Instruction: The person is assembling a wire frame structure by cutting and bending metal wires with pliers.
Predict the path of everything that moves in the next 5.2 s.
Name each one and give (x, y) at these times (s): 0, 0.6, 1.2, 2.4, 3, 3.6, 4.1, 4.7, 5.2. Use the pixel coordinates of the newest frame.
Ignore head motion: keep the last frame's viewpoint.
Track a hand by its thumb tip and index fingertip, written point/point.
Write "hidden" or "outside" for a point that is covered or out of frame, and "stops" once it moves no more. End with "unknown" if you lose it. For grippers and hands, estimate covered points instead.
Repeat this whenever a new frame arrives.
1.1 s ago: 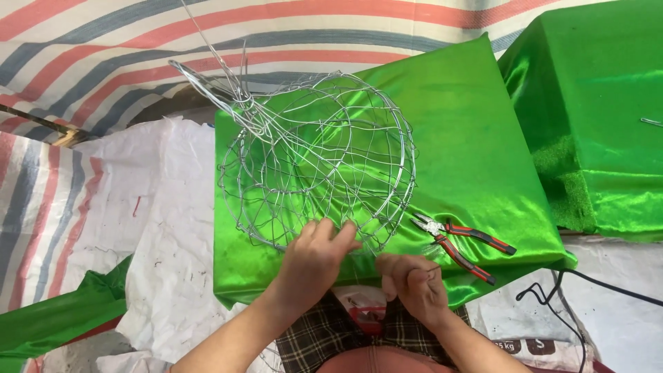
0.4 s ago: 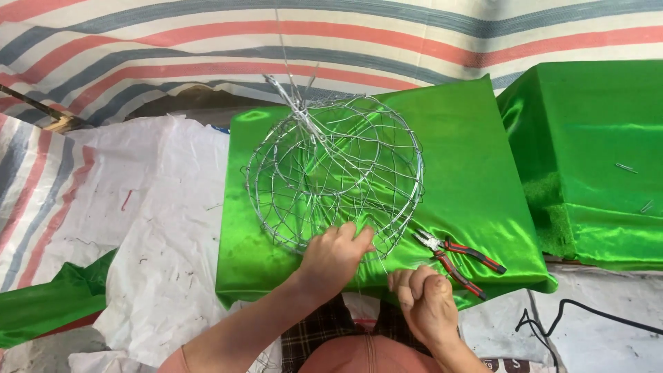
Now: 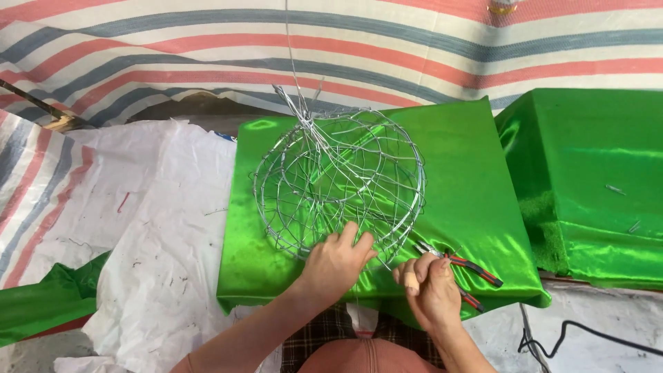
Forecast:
red and black pliers: (452, 263) (452, 263) (452, 263) (452, 263) (452, 263) (456, 265) (427, 287) (415, 258) (407, 254)
left hand: (378, 251)/(364, 243) (365, 246)/(365, 247) (359, 254)/(383, 228) (369, 255)/(367, 244) (366, 257)/(366, 245) (352, 250)/(357, 248) (355, 249)/(356, 249) (356, 254)/(358, 248) (356, 251)/(357, 243)
right hand: (447, 258)/(421, 280) (445, 261)/(420, 285) (448, 265)/(422, 294) (414, 317)/(387, 319) (401, 292)/(401, 270) (462, 280)/(471, 279) (442, 329)/(422, 312) (452, 268)/(411, 243) (438, 251)/(413, 230)

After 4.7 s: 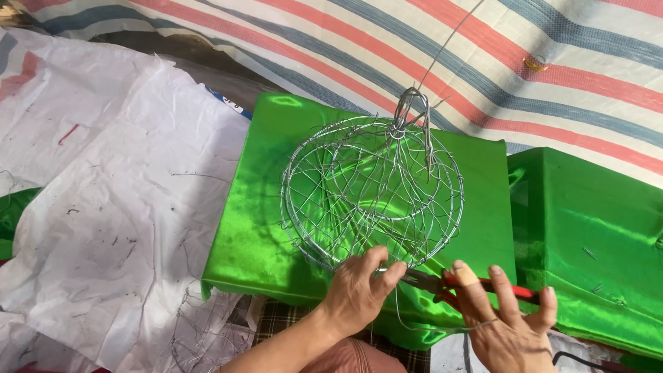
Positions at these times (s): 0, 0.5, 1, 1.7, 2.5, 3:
red and black pliers: (452, 288) (443, 282) (438, 268) (449, 303) (410, 293) (420, 296)
left hand: (383, 269)/(399, 266) (384, 266)/(399, 262) (383, 266)/(403, 261) (405, 278)/(380, 266) (386, 260)/(377, 273) (388, 263)/(380, 268)
right hand: (476, 302)/(446, 271) (463, 282)/(451, 259) (494, 298)/(445, 235) (475, 319)/(458, 288) (405, 305)/(420, 278) (422, 303)/(431, 307)

